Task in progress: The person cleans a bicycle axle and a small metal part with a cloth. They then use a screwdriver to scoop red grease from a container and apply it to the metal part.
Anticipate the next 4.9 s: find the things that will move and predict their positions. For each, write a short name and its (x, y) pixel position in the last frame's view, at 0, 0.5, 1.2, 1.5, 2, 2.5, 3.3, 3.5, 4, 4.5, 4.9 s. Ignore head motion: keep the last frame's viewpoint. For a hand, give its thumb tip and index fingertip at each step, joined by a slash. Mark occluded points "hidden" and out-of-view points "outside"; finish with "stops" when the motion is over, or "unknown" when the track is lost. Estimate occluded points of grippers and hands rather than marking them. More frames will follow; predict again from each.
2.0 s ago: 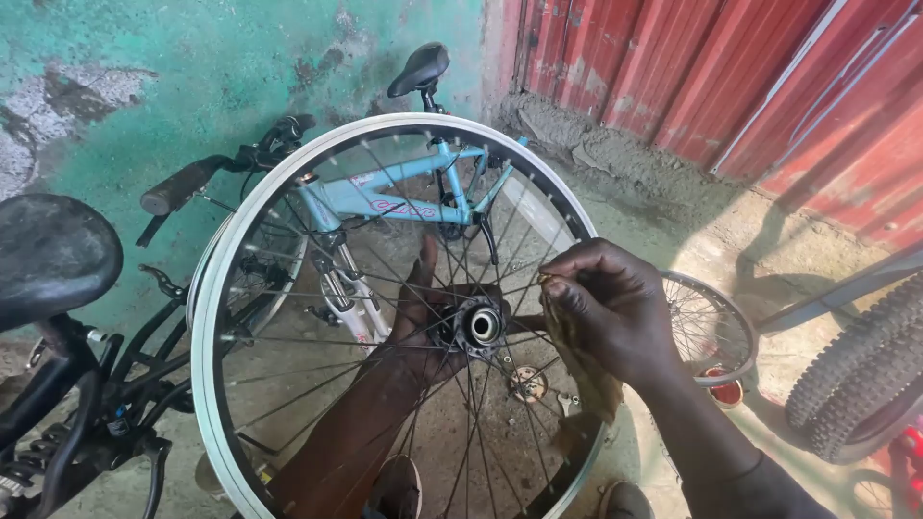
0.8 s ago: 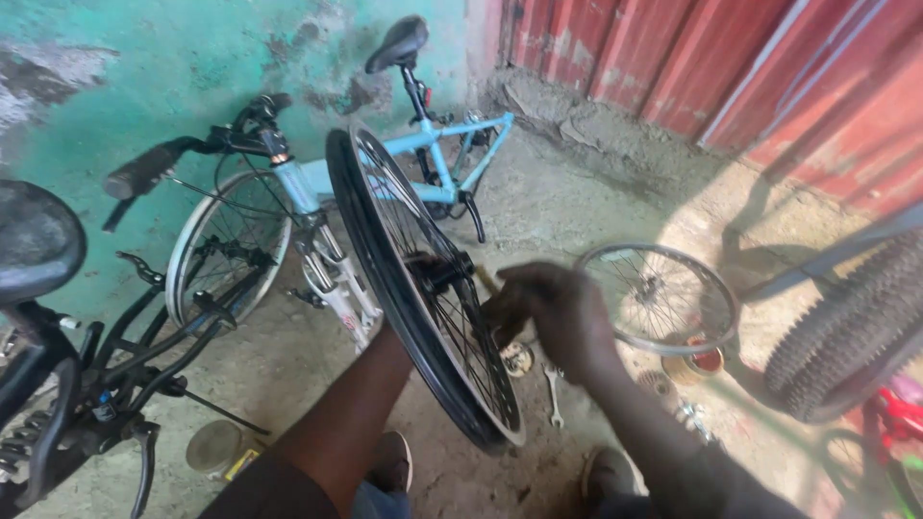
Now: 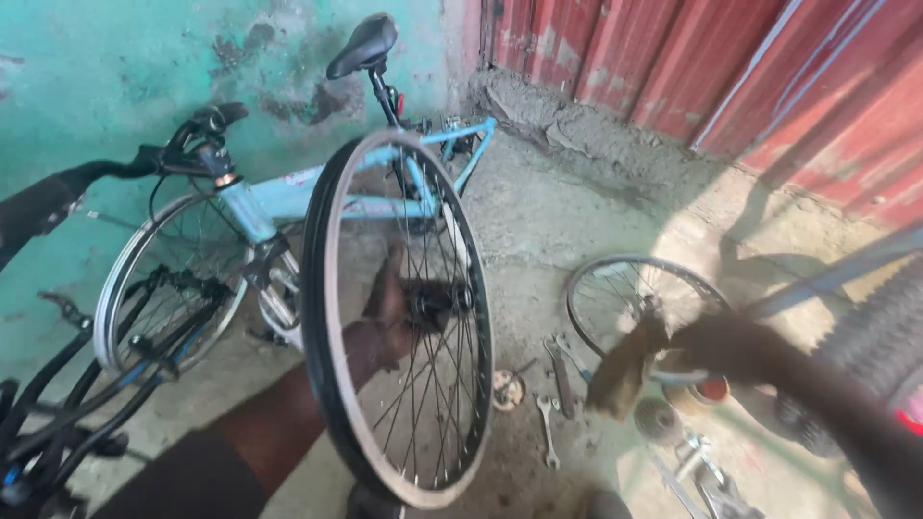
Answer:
black and silver bicycle wheel: (415, 311) (456, 318) (375, 311) (357, 348) (371, 369) (352, 361) (371, 395) (364, 391) (359, 389) (346, 381) (352, 380)
dirty yellow-brown cloth: (623, 372) (508, 216) (493, 261) (529, 287) (563, 279) (545, 324) (496, 300) stops
dark metal bicycle axle: (515, 378) (515, 378) (515, 378) (515, 378) (515, 378) (515, 378) (486, 359) (483, 357) (485, 364) (495, 362) (478, 346)
left hand: (388, 238)/(447, 287) (455, 251)/(482, 277) (385, 261)/(415, 272) (363, 301)/(396, 313) (371, 323)/(400, 333) (289, 325)/(308, 303) (290, 370)/(279, 369) (279, 366)/(275, 363) (277, 353)/(284, 359) (264, 352)/(260, 361) (383, 350)/(384, 324)
right hand: (691, 360)/(673, 351) (500, 315)/(493, 301) (480, 337)/(483, 330) (564, 260)/(578, 255) (611, 335)/(631, 334) (588, 372)/(584, 369) (501, 328)/(492, 324) (499, 331)/(495, 330) (504, 337)/(504, 341) (519, 344)/(514, 345) (507, 333)/(503, 335)

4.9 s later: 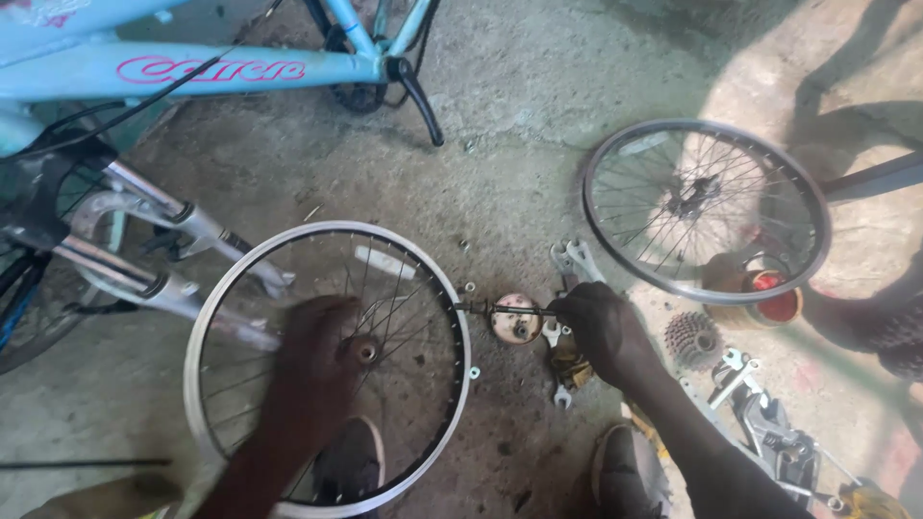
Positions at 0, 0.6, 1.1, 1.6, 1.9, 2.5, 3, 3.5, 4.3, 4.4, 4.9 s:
dirty yellow-brown cloth: (573, 363) (573, 363) (573, 363) (573, 363) (573, 363) (591, 345) hidden hidden hidden hidden hidden
dark metal bicycle axle: (512, 310) (493, 338) (484, 359) (482, 330) (458, 289) (444, 294) (380, 250) hidden hidden hidden hidden
left hand: (361, 352)/(360, 311) (446, 371)/(444, 360) (454, 376)/(461, 355) (433, 355)/(434, 350) (418, 349)/(434, 349) (402, 352)/(425, 354) (323, 319)/(347, 326) unknown
right hand: (559, 313)/(552, 313) (530, 368)/(532, 316) (489, 362)/(496, 354) (652, 287)/(651, 277) (643, 373)/(667, 365) (599, 350)/(584, 336) (753, 415)/(748, 418) unknown

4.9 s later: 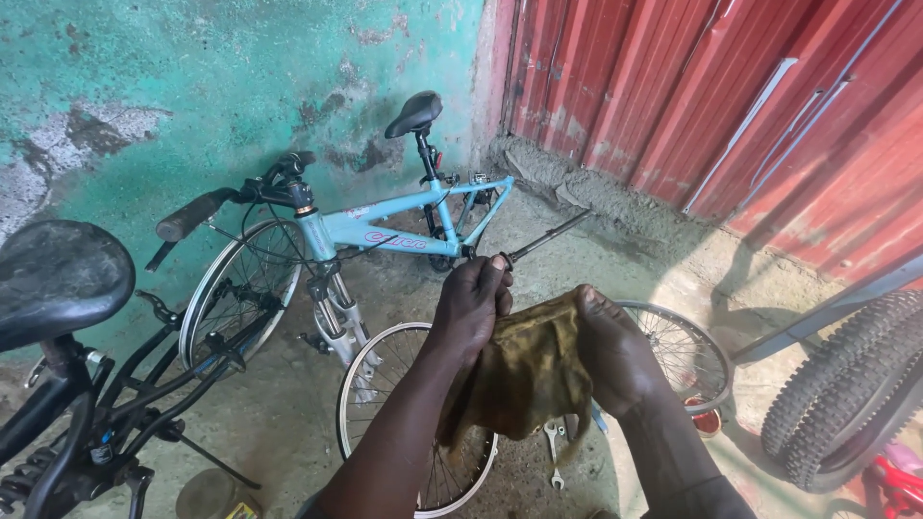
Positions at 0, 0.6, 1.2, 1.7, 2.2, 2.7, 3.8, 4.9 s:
dirty yellow-brown cloth: (526, 368) (516, 366) (511, 363) (480, 361) (469, 368) (475, 367) (494, 377) (534, 355)
dark metal bicycle axle: (537, 242) (522, 241) (511, 233) (482, 231) (480, 234) (475, 238) (491, 216) (533, 239)
left hand: (497, 257)/(515, 284) (485, 259)/(504, 281) (470, 256)/(494, 278) (453, 254)/(481, 272) (456, 261)/(476, 271) (449, 259)/(467, 272) (464, 256)/(479, 271) (494, 274)/(519, 275)
right hand: (580, 298)/(558, 307) (541, 326)/(525, 320) (544, 317)/(559, 305) (484, 354)/(512, 340) (476, 366)/(498, 354) (519, 352)/(522, 365) (526, 354)/(521, 371) (571, 301)/(559, 305)

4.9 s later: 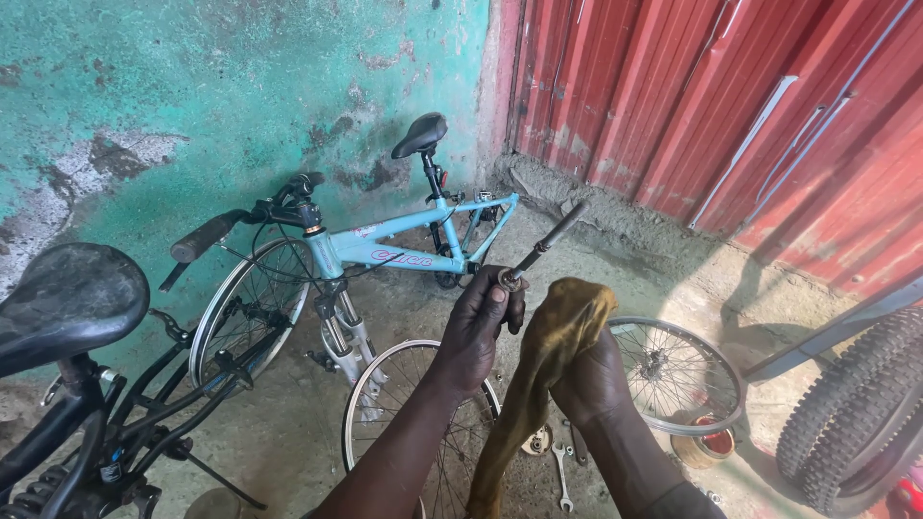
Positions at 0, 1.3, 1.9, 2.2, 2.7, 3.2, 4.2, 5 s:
dirty yellow-brown cloth: (537, 368) (538, 390) (532, 387) (545, 406) (562, 380) (530, 392) (539, 396) (521, 392)
dark metal bicycle axle: (537, 251) (501, 258) (495, 249) (500, 252) (522, 279) (516, 259) (530, 272) (534, 259)
left hand: (499, 286)/(524, 286) (483, 302)/(492, 310) (520, 303)/(501, 321) (525, 307)/(500, 317) (480, 336)/(479, 315) (480, 291)/(493, 305) (503, 312)/(500, 327) (499, 289)/(516, 315)
right hand: (575, 312)/(564, 316) (525, 305)/(529, 290) (527, 301)/(539, 284) (536, 304)/(543, 288) (574, 293)/(567, 288) (532, 309)/(529, 298) (529, 319)/(524, 312) (528, 312)/(522, 310)

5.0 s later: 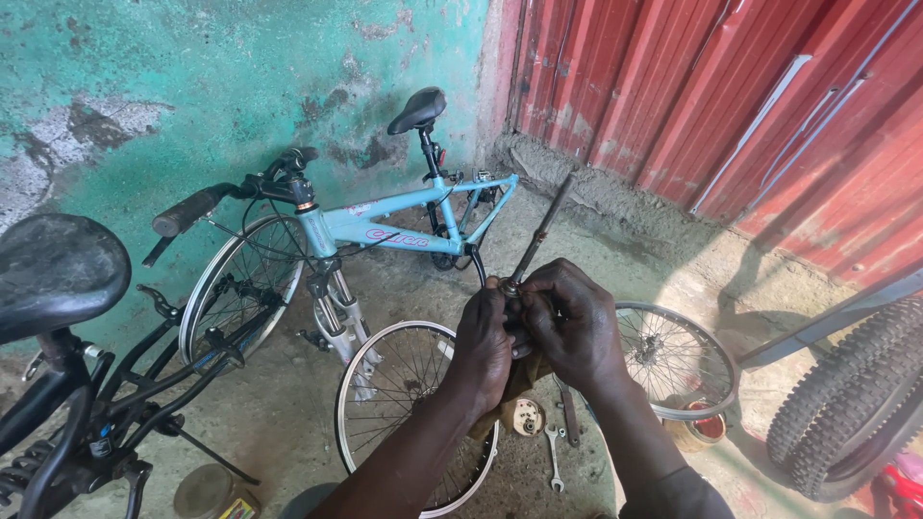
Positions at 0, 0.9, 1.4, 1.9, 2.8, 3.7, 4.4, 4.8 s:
dirty yellow-brown cloth: (519, 378) (498, 429) (526, 374) (534, 373) (520, 376) (504, 363) (518, 367) (492, 377)
dark metal bicycle axle: (537, 241) (555, 245) (575, 271) (560, 251) (541, 240) (545, 239) (523, 266) (534, 245)
left hand: (499, 271)/(516, 299) (495, 277)/(518, 294) (524, 304)/(538, 293) (505, 294)/(523, 298) (501, 304)/(512, 320) (512, 289)/(515, 276) (501, 311)/(515, 305) (502, 295)/(513, 287)
right hand: (529, 296)/(523, 293) (523, 292)/(515, 295) (546, 297)/(541, 301) (536, 300)/(529, 296) (511, 324)/(502, 295) (508, 303)/(524, 279) (512, 319)/(516, 294) (515, 307)/(517, 291)

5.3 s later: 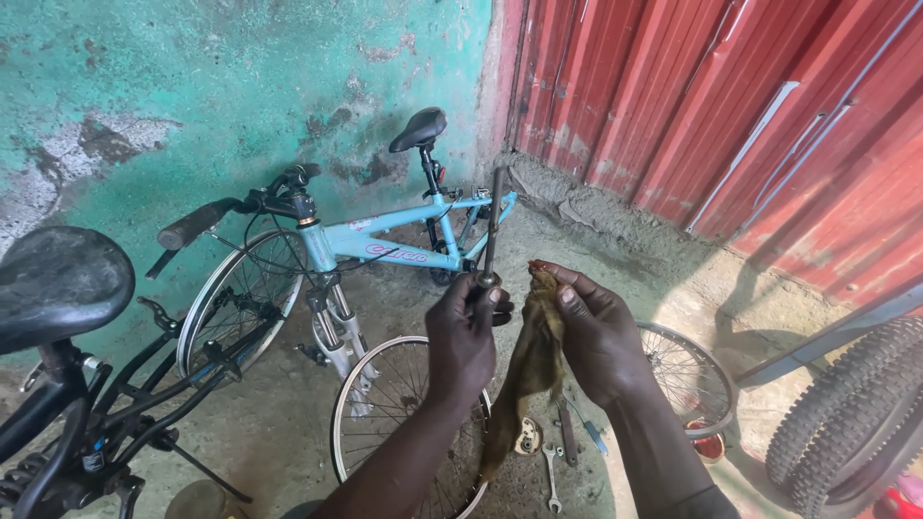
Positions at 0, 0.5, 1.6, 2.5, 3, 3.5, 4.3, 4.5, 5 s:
dirty yellow-brown cloth: (528, 368) (532, 343) (462, 348) (558, 378) (531, 389) (541, 387) (554, 381) stops
dark metal bicycle axle: (492, 238) (486, 236) (401, 213) (540, 250) (548, 245) (555, 251) (570, 259) (561, 252) (574, 265)
left hand: (493, 291)/(498, 281) (501, 285)/(511, 288) (421, 256)/(433, 272) (513, 286)/(517, 276) (516, 287)/(511, 272) (524, 291)/(524, 282) (522, 300)/(541, 314) (513, 296)/(539, 313) (523, 305)/(548, 322)
right hand: (556, 294)/(541, 273) (542, 295)/(543, 283) (482, 349)/(474, 357) (563, 293)/(578, 304) (523, 318)/(534, 284) (531, 296)/(531, 293) (550, 296)/(543, 294) (536, 315)/(538, 293) (555, 306)/(552, 301)

